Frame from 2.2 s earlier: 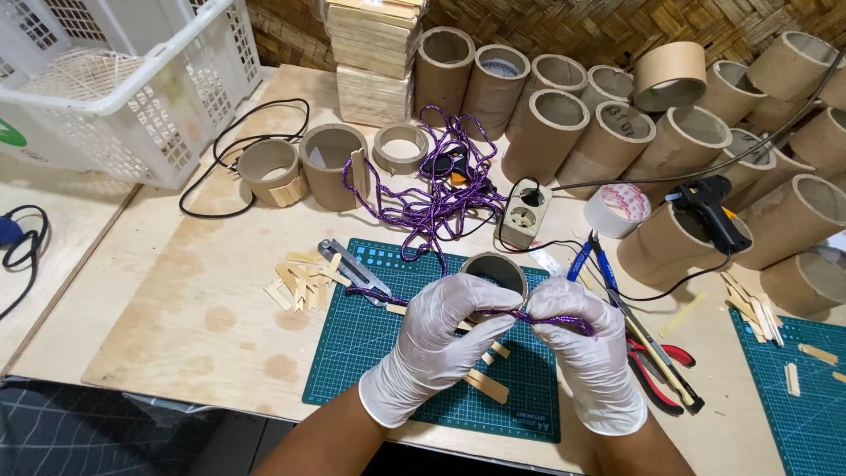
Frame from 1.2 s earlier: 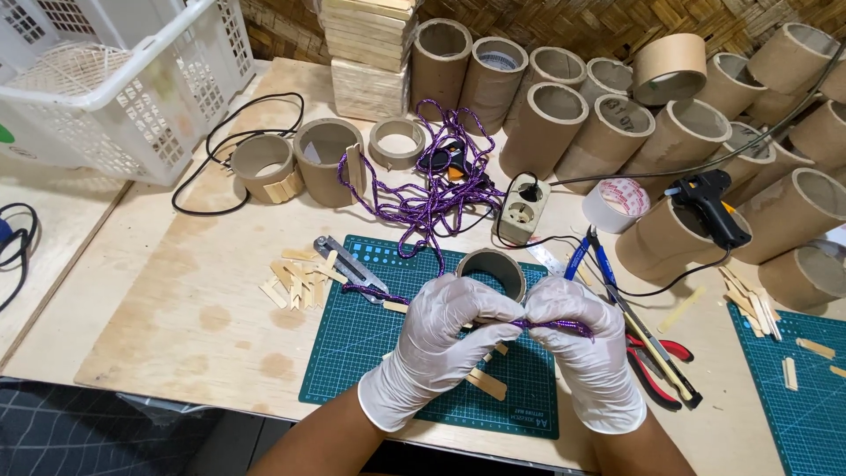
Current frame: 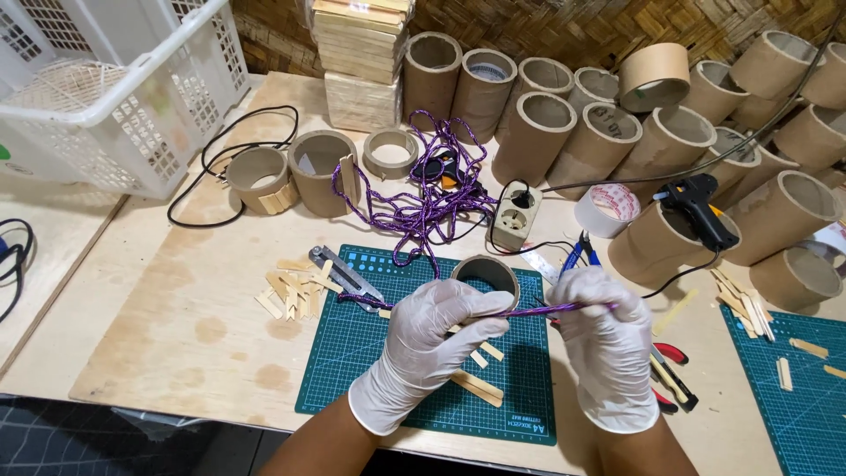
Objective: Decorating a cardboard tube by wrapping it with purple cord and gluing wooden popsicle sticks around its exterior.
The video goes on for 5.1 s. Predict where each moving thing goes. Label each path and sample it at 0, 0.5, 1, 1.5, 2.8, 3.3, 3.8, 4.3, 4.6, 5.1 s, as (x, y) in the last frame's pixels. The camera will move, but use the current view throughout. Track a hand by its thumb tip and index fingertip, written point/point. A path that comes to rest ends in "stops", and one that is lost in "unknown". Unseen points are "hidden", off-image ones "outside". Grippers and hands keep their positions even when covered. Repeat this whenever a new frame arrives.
short purple cord piece: (529, 312) (532, 314) (542, 290) (531, 266) (465, 300) (470, 301) (485, 297) (477, 290) (479, 297) (522, 319)
left hand: (504, 324)/(504, 298) (499, 318)/(503, 295) (481, 300)/(482, 274) (420, 271)/(415, 252) (414, 270)/(412, 256) (377, 252)/(388, 244) (461, 282)/(461, 232) (467, 273)/(471, 237) (476, 286)/(491, 272) (511, 327)/(525, 319)
right hand: (583, 310)/(577, 294) (580, 320)/(579, 297) (654, 291)/(649, 276) (659, 256)/(659, 241) (493, 318)/(475, 320) (522, 326)/(494, 307) (513, 317)/(493, 305) (490, 309)/(485, 313) (499, 338)/(492, 303) (522, 317)/(518, 307)

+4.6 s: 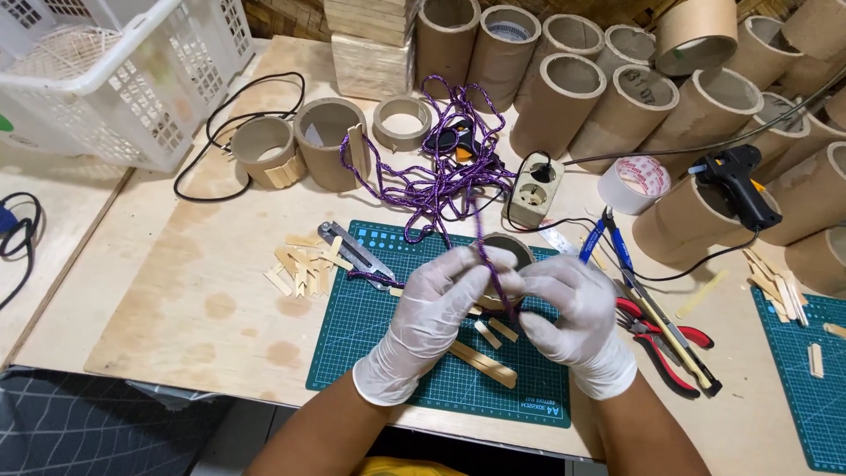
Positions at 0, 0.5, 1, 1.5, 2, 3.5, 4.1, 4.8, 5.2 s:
short purple cord piece: (494, 278) (542, 301) (539, 296) (535, 294) (533, 290) (656, 284) (616, 314) (606, 346) (581, 340)
left hand: (492, 266)/(509, 251) (528, 310)/(543, 301) (530, 298)/(539, 290) (527, 302)/(539, 289) (522, 298)/(532, 283) (513, 302)/(531, 267) (469, 305)/(479, 282) (485, 306)/(478, 284) (509, 301)/(493, 295)
right hand: (515, 320)/(508, 283) (541, 299)/(536, 289) (550, 291)/(540, 281) (565, 293)/(541, 284) (541, 294)/(540, 284) (786, 300)/(812, 291) (741, 355)/(753, 347) (751, 383)/(751, 385) (686, 405)/(686, 336)

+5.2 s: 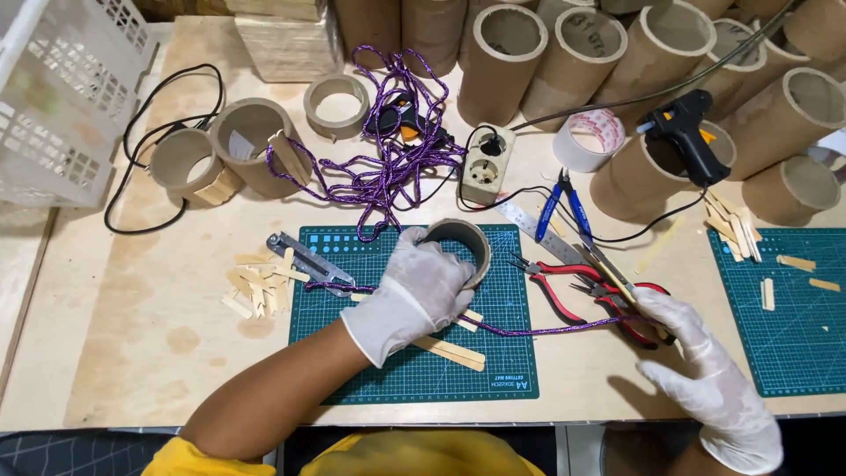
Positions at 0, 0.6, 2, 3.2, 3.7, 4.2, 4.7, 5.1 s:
cardboard tube with sticks and purple trim: (455, 254) (349, 209) (382, 244) (398, 255) (401, 252) (394, 256) (390, 249) (399, 259)
black hot glue gun: (686, 134) (686, 134) (718, 131) (509, 293) (510, 279) (531, 277) (533, 312) (476, 330)
left hand: (468, 294)/(454, 288) (321, 201)/(347, 176) (386, 271)/(397, 219) (407, 280)/(408, 229) (381, 254)/(406, 225) (403, 275)/(420, 243) (406, 281)/(413, 243) (406, 266)/(420, 245)
right hand: (641, 366)/(640, 301) (660, 254)/(659, 209) (723, 180)/(726, 138) (509, 316)/(497, 288) (470, 281)/(471, 273) (510, 283)/(483, 263) (498, 293)/(481, 288) (455, 310)/(464, 305)

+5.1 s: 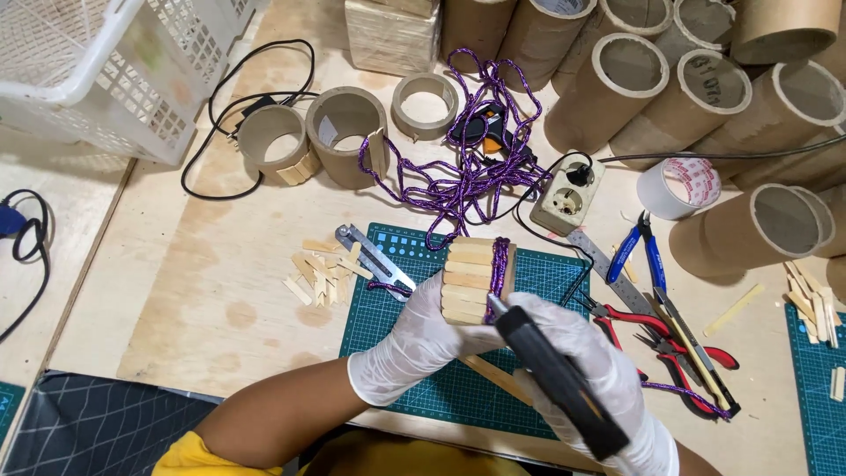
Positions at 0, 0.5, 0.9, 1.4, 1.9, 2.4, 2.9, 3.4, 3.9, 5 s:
cardboard tube with sticks and purple trim: (477, 280) (464, 269) (464, 270) (461, 271) (462, 272) (461, 272) (461, 271) (459, 269) stops
black hot glue gun: (558, 377) (559, 362) (555, 361) (550, 364) (551, 364) (551, 366) (552, 369) (552, 372) (545, 378) (536, 382)
left hand: (485, 290)/(498, 269) (484, 302)/(479, 261) (486, 309)/(482, 267) (492, 320)/(489, 278) (496, 320)/(496, 285) (497, 321)/(498, 285) (494, 322)/(493, 282) (493, 319)/(491, 284) (488, 317)/(481, 275) (470, 300)/(468, 254)
right hand: (530, 347)/(547, 348) (571, 354)/(528, 349) (577, 355)/(529, 333) (584, 356)/(537, 334) (584, 356)/(537, 333) (589, 356)/(544, 338) (584, 367)/(555, 344) (586, 365)/(553, 350) (535, 401)/(540, 367) (513, 405)/(521, 375)

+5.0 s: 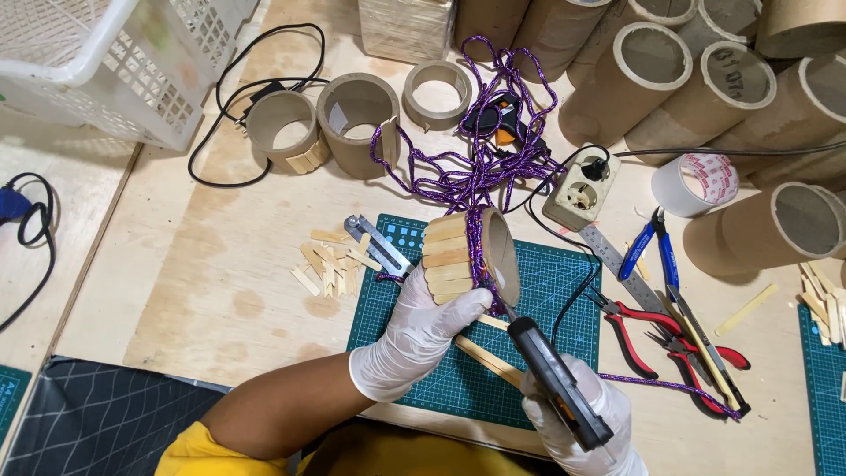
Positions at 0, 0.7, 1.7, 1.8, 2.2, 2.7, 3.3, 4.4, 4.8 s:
short purple cord piece: (616, 378) (616, 378) (703, 397) (613, 335) (597, 318) (550, 311) (537, 312) (500, 337) (495, 339)
cardboard tube with sticks and purple trim: (469, 259) (468, 250) (483, 257) (486, 256) (489, 262) (488, 263) stops
black hot glue gun: (556, 379) (833, 225) (835, 232) stops
left hand: (486, 294)/(483, 247) (480, 278)/(470, 225) (494, 291)/(501, 253) (499, 294)/(504, 252) (505, 300)/(510, 256) (505, 302)/(509, 260) (509, 305)/(511, 262) (480, 278)/(474, 236) (486, 280)/(478, 242)
right hand: (523, 400)/(531, 371) (821, 244)/outside (564, 342)/(567, 328) (578, 340)/(588, 324) (548, 318)/(556, 297) (538, 312)/(546, 291) (535, 308)/(544, 290) (501, 317)/(509, 300) (506, 313)/(501, 302)

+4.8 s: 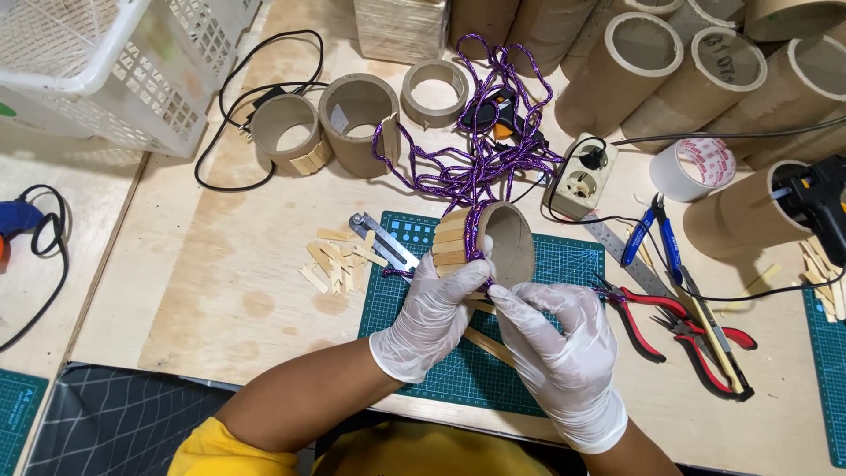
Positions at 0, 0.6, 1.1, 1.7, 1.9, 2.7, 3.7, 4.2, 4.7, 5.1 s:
short purple cord piece: (489, 286) (498, 290) (492, 288) (521, 295) (520, 296) (517, 290) (520, 285) (506, 281) (506, 287) (498, 273)
cardboard tube with sticks and purple trim: (482, 249) (486, 249) (490, 249) (494, 249) (497, 258) (496, 268) (493, 260) (489, 247) (496, 247) (496, 244)
left hand: (487, 268)/(477, 232) (474, 255)/(475, 232) (471, 250)/(466, 235) (492, 270)/(497, 221) (514, 290)/(505, 232) (530, 319)/(512, 246) (521, 317)/(505, 231) (497, 280)/(491, 223) (483, 266)/(489, 236) (499, 290)/(493, 237)
right hand: (507, 298)/(501, 285) (507, 303)/(517, 289) (512, 302)/(510, 286) (525, 307)/(536, 280) (537, 300)/(533, 278) (516, 284)/(527, 279) (537, 289)/(541, 266) (520, 304)/(525, 276) (506, 303)/(522, 279) (503, 296)/(517, 281)

